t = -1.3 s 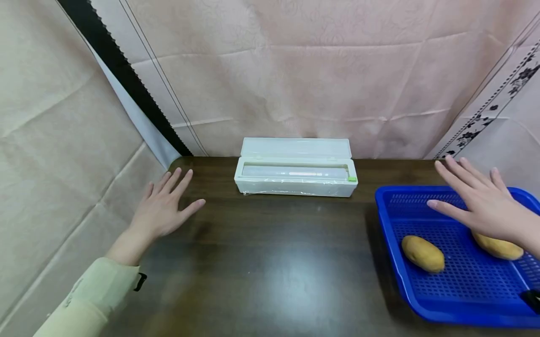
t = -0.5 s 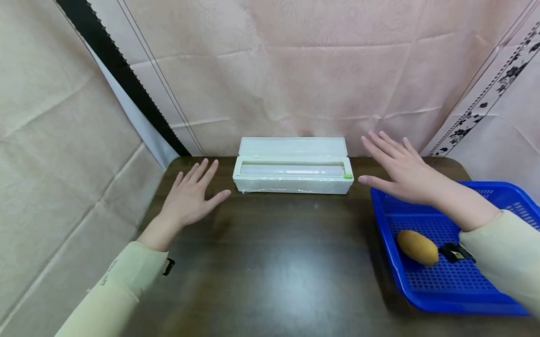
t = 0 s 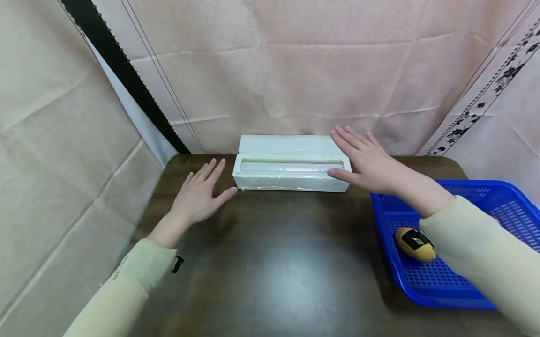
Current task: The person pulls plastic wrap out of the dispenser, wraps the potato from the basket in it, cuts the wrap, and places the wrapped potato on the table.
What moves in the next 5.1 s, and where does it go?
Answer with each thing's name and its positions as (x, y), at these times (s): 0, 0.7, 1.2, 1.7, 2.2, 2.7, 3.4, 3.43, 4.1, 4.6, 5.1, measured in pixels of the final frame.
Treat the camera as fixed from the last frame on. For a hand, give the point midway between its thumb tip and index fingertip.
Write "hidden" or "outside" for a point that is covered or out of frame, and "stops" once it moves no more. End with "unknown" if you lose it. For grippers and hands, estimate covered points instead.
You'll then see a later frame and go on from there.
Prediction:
left hand: (227, 175) (229, 170) (228, 177) (230, 184) (235, 185) (239, 183) (241, 183) (241, 183) (244, 183) (242, 180) (239, 176)
right hand: (328, 153) (295, 144) (300, 152) (316, 170) (331, 183) (343, 185) (342, 186) (342, 186) stops

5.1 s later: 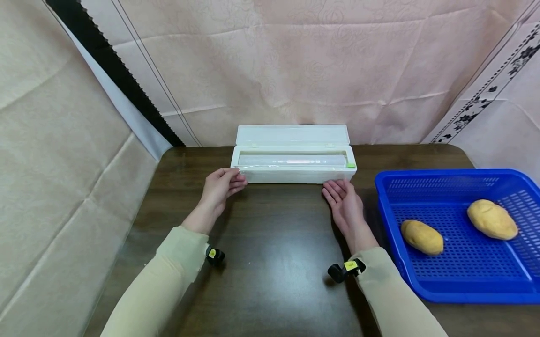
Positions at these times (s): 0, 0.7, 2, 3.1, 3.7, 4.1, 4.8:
clear plastic wrap sheet: (292, 170) (290, 170) (288, 174) (285, 156) (284, 152) (286, 152) (286, 142)
left hand: (237, 169) (237, 171) (237, 173) (233, 152) (233, 145) (233, 144) (231, 128)
right hand: (340, 178) (326, 178) (324, 174) (329, 147) (330, 145) (332, 146) (338, 128)

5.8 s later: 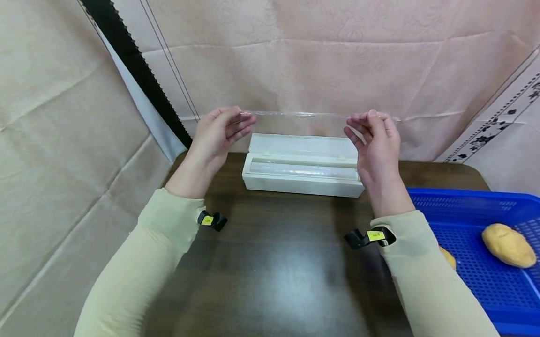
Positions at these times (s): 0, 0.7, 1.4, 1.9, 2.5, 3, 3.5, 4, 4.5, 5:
clear plastic wrap sheet: (300, 138) (303, 125) (304, 121) (300, 127) (300, 156) (303, 188) (304, 223) (304, 236) (303, 240) (301, 240)
left hand: (240, 110) (232, 92) (223, 83) (214, 96) (208, 139) (220, 194) (229, 252) (241, 278) (236, 286) (234, 286)
right hand: (364, 113) (376, 90) (385, 82) (382, 96) (382, 149) (383, 201) (372, 255) (373, 297) (361, 315) (360, 322)

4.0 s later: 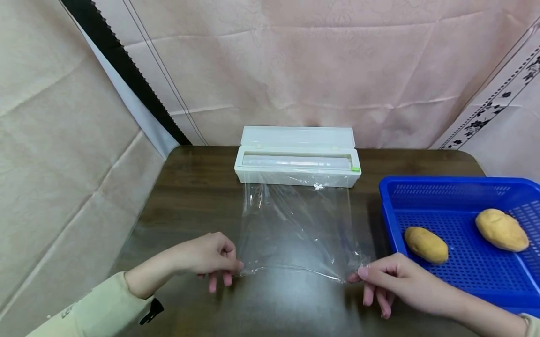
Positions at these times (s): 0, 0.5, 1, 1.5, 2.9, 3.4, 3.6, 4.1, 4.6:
left hand: (234, 272) (230, 280) (229, 280) (235, 254) (255, 256) stops
right hand: (365, 286) (353, 304) (354, 310) (339, 292) (326, 296) (333, 267) (348, 250) (390, 223) (416, 221)

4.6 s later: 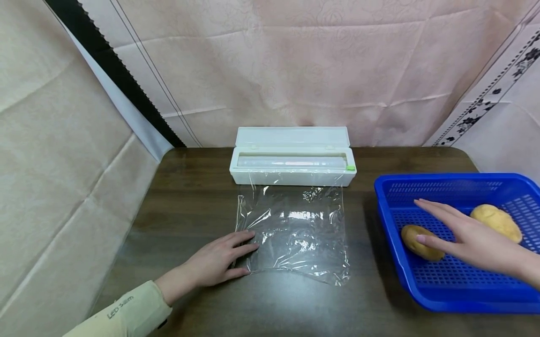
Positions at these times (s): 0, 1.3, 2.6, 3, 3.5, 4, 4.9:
smaller oval yellow-brown potato: (422, 242) (421, 240) (384, 197) (332, 205) (297, 212) (283, 222) (284, 222)
right hand: (412, 218) (413, 236) (374, 196) (322, 206) (289, 213) (277, 225) (278, 223)

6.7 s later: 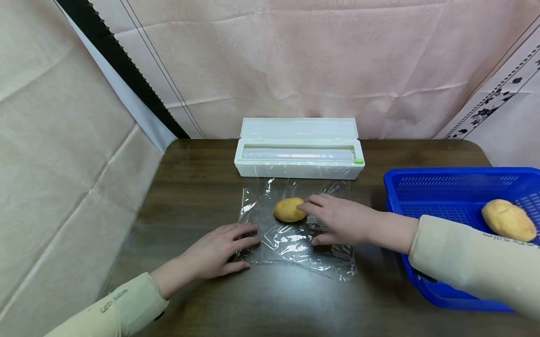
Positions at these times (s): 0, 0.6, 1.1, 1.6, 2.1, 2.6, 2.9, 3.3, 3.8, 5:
clear plastic wrap sheet: (296, 224) (296, 224) (295, 223) (295, 221) (294, 217) (293, 207) (293, 204) (294, 201) (294, 200) (302, 200)
left hand: (253, 252) (247, 264) (245, 262) (243, 260) (241, 251) (240, 228) (240, 219) (244, 204) (243, 198) (278, 206)
right hand: (303, 225) (319, 268) (323, 276) (324, 269) (323, 260) (327, 230) (327, 215) (324, 195) (323, 186) (322, 190)

